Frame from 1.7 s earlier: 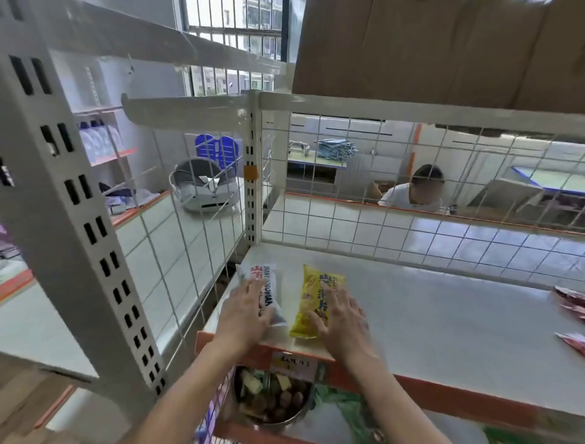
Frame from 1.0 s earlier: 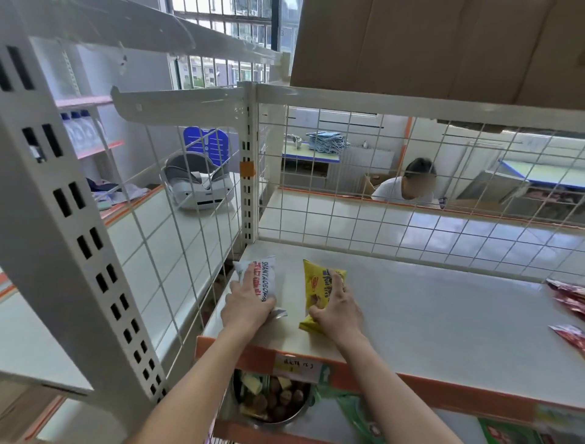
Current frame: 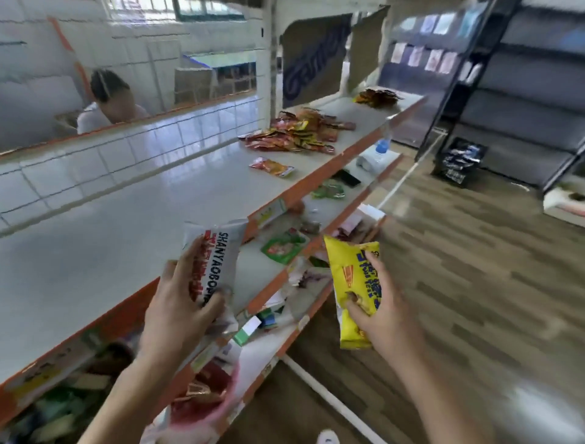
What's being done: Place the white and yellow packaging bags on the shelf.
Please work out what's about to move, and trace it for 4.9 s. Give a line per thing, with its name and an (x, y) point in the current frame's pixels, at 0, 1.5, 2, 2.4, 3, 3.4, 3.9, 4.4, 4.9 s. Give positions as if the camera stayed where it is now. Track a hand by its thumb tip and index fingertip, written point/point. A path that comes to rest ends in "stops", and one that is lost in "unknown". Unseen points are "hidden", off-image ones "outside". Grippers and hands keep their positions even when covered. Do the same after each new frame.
white yam chip bag: (212, 273) outside outside outside outside outside outside outside outside
yellow yam chip bag: (356, 291) outside outside outside outside outside outside outside outside
left hand: (225, 285)/(202, 231) outside outside outside outside outside outside outside outside
right hand: (345, 296)/(365, 249) outside outside outside outside outside outside outside outside

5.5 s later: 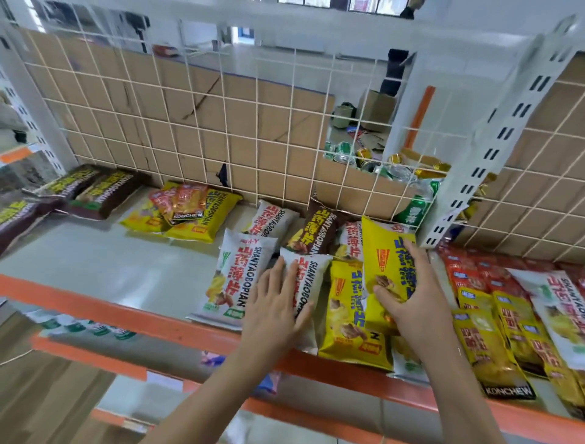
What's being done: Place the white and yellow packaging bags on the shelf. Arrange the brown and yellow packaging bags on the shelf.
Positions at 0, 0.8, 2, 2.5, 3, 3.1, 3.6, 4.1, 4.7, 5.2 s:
yellow yam chip bag: (388, 273) (238, 241) (120, 258) stops
brown yam chip bag: (315, 231) (315, 231) (315, 231) (315, 231) (315, 231) (315, 231) (326, 225) (324, 206) (278, 203) (124, 245)
yellow yam chip bag: (353, 316) (353, 316) (353, 316) (353, 316) (352, 311) (349, 311) (350, 311) (355, 307) (380, 283) (306, 260)
left hand: (312, 297)/(291, 275) (109, 248)/(117, 231) (87, 243)/(104, 237) (149, 234)/(166, 213) (289, 238)/(296, 217) (304, 236)/(309, 217) (332, 244)/(320, 203) (329, 218)/(315, 176) (290, 204)/(271, 154) (137, 249)/(122, 194)
right hand: (373, 284)/(402, 235) (213, 247)/(238, 202) (93, 245)/(147, 221) (268, 271)/(298, 257) (338, 289)/(369, 269) (332, 292)/(369, 267) (334, 300)/(367, 265) (340, 294)/(375, 257) (362, 275)/(400, 233) (282, 253)/(312, 212)

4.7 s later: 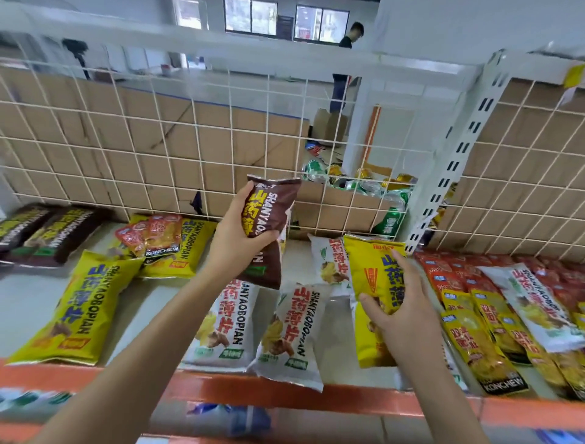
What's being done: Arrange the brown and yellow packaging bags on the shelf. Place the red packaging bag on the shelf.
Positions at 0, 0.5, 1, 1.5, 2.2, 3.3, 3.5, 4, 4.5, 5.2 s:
brown yam chip bag: (265, 229) (98, 294) outside outside (21, 296) (8, 296) stops
yellow yam chip bag: (377, 298) (299, 283) (181, 282) (163, 310) (169, 312) (171, 317) stops
red Konchew snack packet: (133, 238) (133, 238) (133, 238) (133, 238) (133, 238) (141, 236) (141, 236) (135, 228) (107, 220) (162, 292)
red Konchew snack packet: (163, 235) (163, 235) (163, 235) (163, 235) (163, 235) (162, 234) (165, 235) (163, 222) (187, 221) (298, 317)
left hand: (278, 229)/(253, 179) (112, 298)/(89, 237) outside outside (9, 280)/(21, 258) (147, 234)/(137, 221) (146, 236)/(133, 220) (137, 221)/(124, 211) (104, 199)/(102, 192) (167, 261)/(175, 249)
right hand: (360, 292)/(390, 247) (276, 280)/(302, 234) (144, 276)/(187, 234) (135, 298)/(169, 260) (135, 297)/(175, 262) (154, 228)/(189, 218) (156, 231)/(187, 218) (159, 221)/(181, 210) (194, 219)/(196, 216) (303, 312)/(303, 305)

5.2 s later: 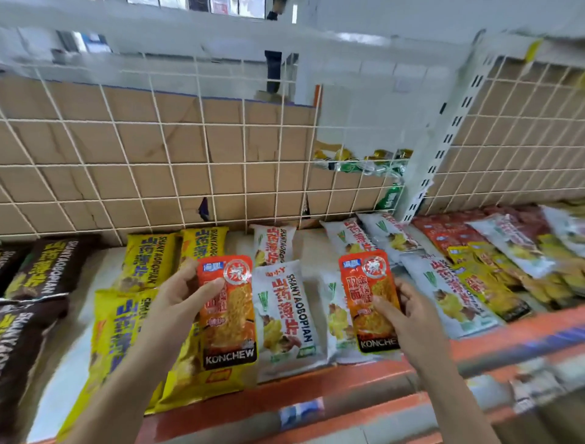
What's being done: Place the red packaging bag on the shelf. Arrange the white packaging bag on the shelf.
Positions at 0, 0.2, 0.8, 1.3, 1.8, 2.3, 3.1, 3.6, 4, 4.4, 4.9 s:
red Konchew snack packet: (227, 311) (239, 314) (331, 331) (484, 324) (555, 299) (543, 239) (455, 255) (442, 235) (446, 234) (459, 233) hidden
red Konchew snack packet: (371, 300) (410, 324) (558, 418) outside outside outside outside (558, 225) (497, 222) (457, 237) (459, 235)
left hand: (221, 278)/(224, 263) (243, 277)/(246, 269) (331, 296)/(334, 280) (474, 288)/(473, 273) (540, 268)/(539, 258) (522, 218)/(525, 212) (445, 238)/(430, 234) (431, 229)/(420, 217) (433, 224)/(426, 216) (445, 216)/(442, 209) (470, 223)/(466, 214)
right hand: (369, 295)/(370, 288) (408, 319)/(414, 315) (550, 403)/(561, 395) outside outside outside (580, 232)/(579, 227) (545, 227)/(545, 220) (489, 222)/(483, 205) (453, 225)/(450, 216) (535, 222)/(533, 208)

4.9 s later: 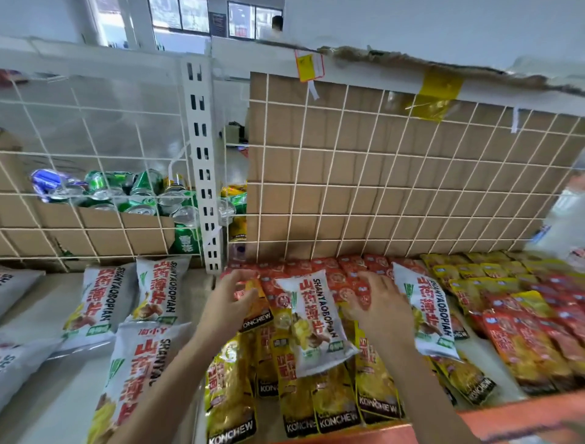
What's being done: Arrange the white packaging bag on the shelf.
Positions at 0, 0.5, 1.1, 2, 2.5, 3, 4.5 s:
white yam chip bag: (314, 320) (322, 320) (319, 317) (173, 382) outside outside (28, 298)
white yam chip bag: (427, 309) (418, 306) (417, 306) (387, 310) (237, 351) (96, 370) (40, 398)
left hand: (255, 285)/(257, 272) (337, 308)/(305, 270) (325, 315)/(305, 272) (187, 374)/(165, 319) outside outside (2, 309)/(16, 272)
right hand: (349, 290)/(360, 269) (399, 312)/(430, 283) (403, 309)/(424, 280) (373, 322)/(384, 272) (225, 362)/(247, 300) (83, 385)/(116, 311) (25, 395)/(74, 334)

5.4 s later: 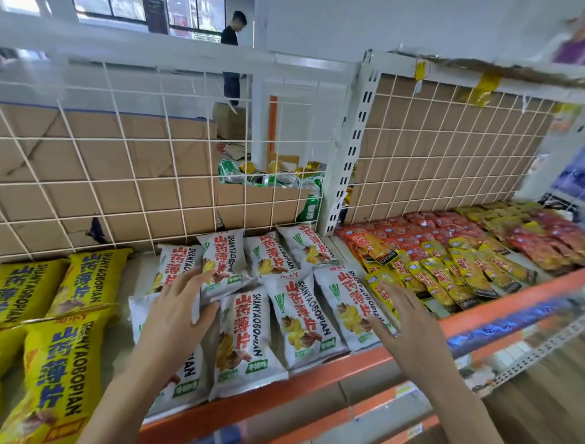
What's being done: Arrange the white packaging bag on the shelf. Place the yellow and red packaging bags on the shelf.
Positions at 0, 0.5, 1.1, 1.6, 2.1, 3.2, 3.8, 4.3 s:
yellow Konchew snack packet: (388, 295) (388, 295) (388, 295) (388, 295) (397, 300) (394, 293) (403, 273) (454, 283)
yellow Konchew snack packet: (431, 284) (431, 284) (431, 284) (431, 284) (431, 284) (436, 281) (457, 265) (549, 304)
left hand: (214, 301)/(211, 269) (318, 321)/(308, 289) (396, 321)/(385, 292) (392, 275)/(383, 253) (399, 277)/(382, 256) (392, 271)/(388, 258) (399, 243)/(398, 244) (453, 252)/(454, 253)
right hand: (365, 310)/(373, 278) (499, 347)/(508, 310) (554, 348)/(558, 311) (497, 280)/(487, 261) (442, 263)/(419, 245) (407, 263)/(418, 259) (448, 239)/(456, 239) (553, 275)/(560, 275)

